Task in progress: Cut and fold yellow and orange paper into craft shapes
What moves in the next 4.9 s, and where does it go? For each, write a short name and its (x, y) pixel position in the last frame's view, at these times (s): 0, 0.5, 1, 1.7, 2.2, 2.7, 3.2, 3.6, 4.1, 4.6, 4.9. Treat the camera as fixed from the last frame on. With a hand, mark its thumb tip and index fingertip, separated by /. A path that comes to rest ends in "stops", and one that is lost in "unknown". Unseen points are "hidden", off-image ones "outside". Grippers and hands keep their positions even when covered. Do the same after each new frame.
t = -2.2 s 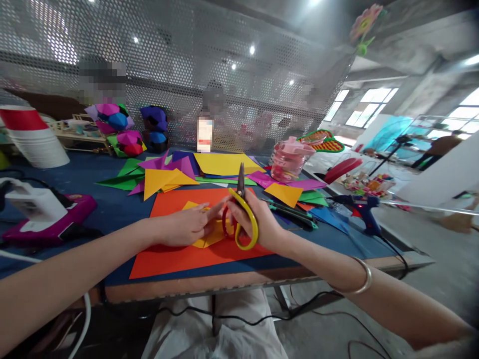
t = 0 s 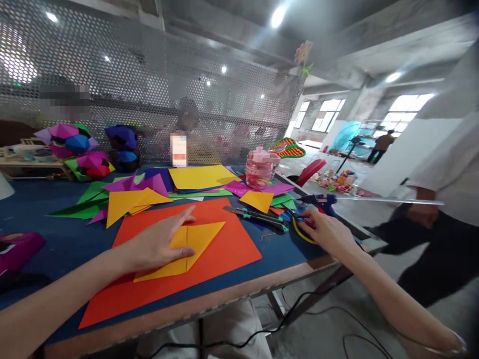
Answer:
folded yellow-orange paper: (189, 246) (169, 267) (172, 218) (182, 204) (178, 203) (174, 200) (173, 192) (176, 194) (173, 188) (193, 217) (196, 216)
left hand: (193, 246)/(193, 205) (185, 250)/(191, 206) (168, 202)/(168, 201) (167, 209)/(172, 205) (159, 210)/(186, 195) (157, 210)/(184, 195) (158, 185)/(146, 167) (162, 191)/(160, 186) (168, 199)/(170, 202) (187, 223)/(183, 224) (186, 221)/(184, 221)
right hand: (300, 222)/(302, 219) (206, 228)/(205, 213) (199, 208)/(208, 211) (206, 205)/(206, 211) (205, 219)/(196, 219) (200, 219)/(199, 210) (212, 194)/(210, 196) (212, 193)/(216, 196) (212, 193)/(216, 196) (195, 221)/(191, 216) (195, 222)/(190, 220)

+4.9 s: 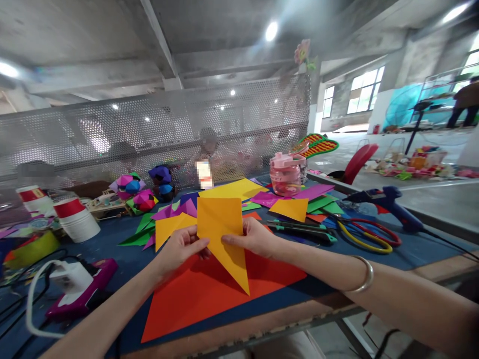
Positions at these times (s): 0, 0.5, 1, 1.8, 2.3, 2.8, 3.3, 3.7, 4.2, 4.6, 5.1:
folded yellow-orange paper: (223, 234) (221, 232) (220, 229) (214, 238) (212, 231) (215, 221) (215, 221) (221, 230) (218, 253) (218, 251) (218, 245)
left hand: (214, 240)/(214, 240) (209, 236)/(211, 239) (202, 234)/(203, 234) (195, 227)/(198, 226) (197, 231)/(201, 230) (211, 233)/(206, 246) (212, 234)/(206, 248) (218, 245)/(210, 256) (213, 233)/(215, 251) unknown
right hand: (221, 240)/(219, 239) (223, 234)/(220, 238) (223, 231)/(223, 234) (228, 234)/(210, 228) (226, 234)/(216, 233) (221, 235)/(224, 239) (221, 227)/(223, 234) (230, 213)/(230, 224) (219, 232)/(229, 242) (219, 229)/(223, 242) (221, 226)/(232, 240)

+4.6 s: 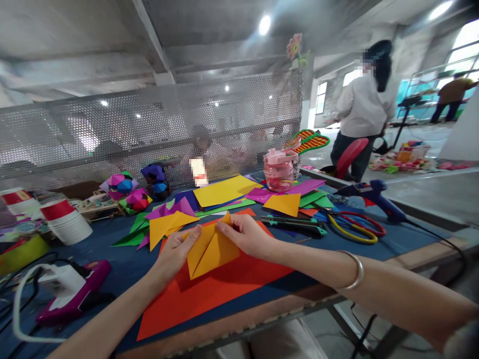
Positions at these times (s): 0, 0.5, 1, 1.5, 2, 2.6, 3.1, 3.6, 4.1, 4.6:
folded yellow-orange paper: (212, 247) (212, 241) (214, 237) (215, 234) (220, 228) (220, 221) (219, 226) (206, 231) (203, 228) (209, 237)
right hand: (212, 226)/(217, 238) (215, 222)/(226, 236) (219, 216)/(227, 228) (221, 215)/(229, 227) (223, 209)/(236, 221) (225, 203)/(238, 215) (223, 208)/(235, 220) (213, 227)/(215, 238) (208, 246)/(214, 251) (214, 228)/(213, 234)

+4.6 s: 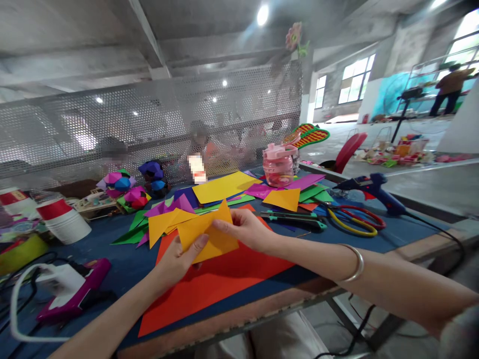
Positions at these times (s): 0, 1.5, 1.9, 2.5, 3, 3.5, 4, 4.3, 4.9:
folded yellow-orange paper: (208, 234) (202, 226) (201, 225) (196, 221) (202, 225) (206, 221) (209, 215) (207, 214) (208, 266)
left hand: (213, 238)/(204, 252) (209, 234)/(197, 251) (210, 232)/(196, 251) (206, 225)/(198, 246) (209, 230)/(197, 254) (214, 237)/(205, 257) (211, 234)/(202, 244) (207, 233)/(200, 245) (212, 252)/(218, 245)
right hand: (213, 225)/(212, 231) (206, 240)/(218, 244) (205, 238)/(216, 241) (209, 225)/(216, 233) (207, 239)/(217, 246) (208, 241)/(216, 242) (211, 238)/(219, 239) (211, 227)/(221, 235) (220, 246)/(225, 243)

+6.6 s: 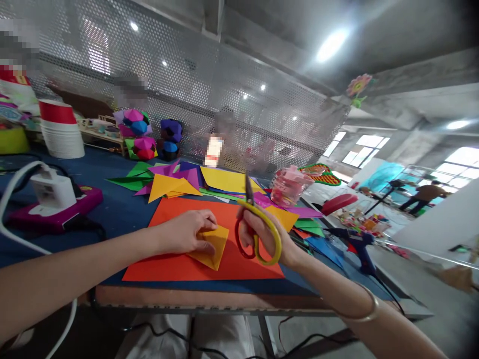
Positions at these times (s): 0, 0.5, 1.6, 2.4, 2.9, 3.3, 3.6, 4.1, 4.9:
scissors with yellow and red handles: (254, 220) (228, 225) (233, 213) (235, 208) (241, 208) (241, 213) (237, 224) (241, 226) (242, 233)
folded yellow-orange paper: (210, 245) (206, 253) (211, 248) (213, 246) (213, 244) (213, 246) (207, 251) (205, 251) (200, 257)
left hand: (217, 251)/(218, 238) (211, 255)/(222, 244) (215, 252)/(213, 238) (215, 251)/(213, 236) (216, 251)/(213, 237) (216, 252)/(215, 235) (211, 250)/(221, 239) (201, 248)/(227, 240) (210, 246)/(213, 253)
right hand: (243, 211)/(237, 219) (217, 218)/(226, 249) (217, 203)/(225, 227) (214, 205)/(214, 205) (226, 196)/(229, 213) (221, 202)/(226, 221) (218, 213)/(226, 245) (216, 216)/(226, 248) (211, 226)/(225, 263)

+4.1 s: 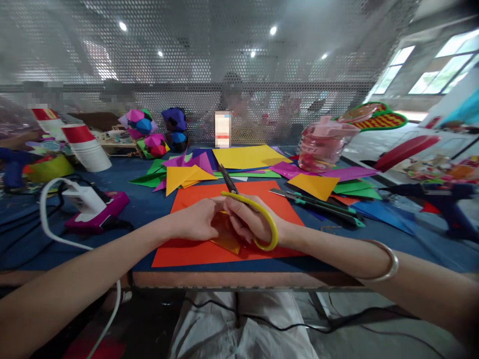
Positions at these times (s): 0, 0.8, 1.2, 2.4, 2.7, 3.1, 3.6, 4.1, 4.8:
scissors with yellow and red handles: (242, 207) (239, 215) (236, 222) (240, 208) (256, 187) (239, 215) (252, 189) (264, 182) (402, 220)
folded yellow-orange paper: (226, 235) (221, 241) (216, 241) (223, 238) (231, 231) (222, 240) (231, 231) (234, 227) (231, 227)
left hand: (221, 233)/(248, 222) (230, 230)/(235, 236) (234, 232)/(242, 229) (227, 230)/(242, 232) (230, 227)/(233, 221) (228, 227)/(233, 233) (230, 227)/(232, 220) (230, 228)/(233, 219) (228, 226)/(236, 203)
right hand: (224, 199)/(243, 231) (220, 210)/(244, 247) (213, 216)/(244, 255) (221, 204)/(236, 228) (238, 182)/(248, 202) (219, 214)/(242, 241) (235, 181)/(241, 205) (242, 180)/(252, 189) (397, 207)/(396, 207)

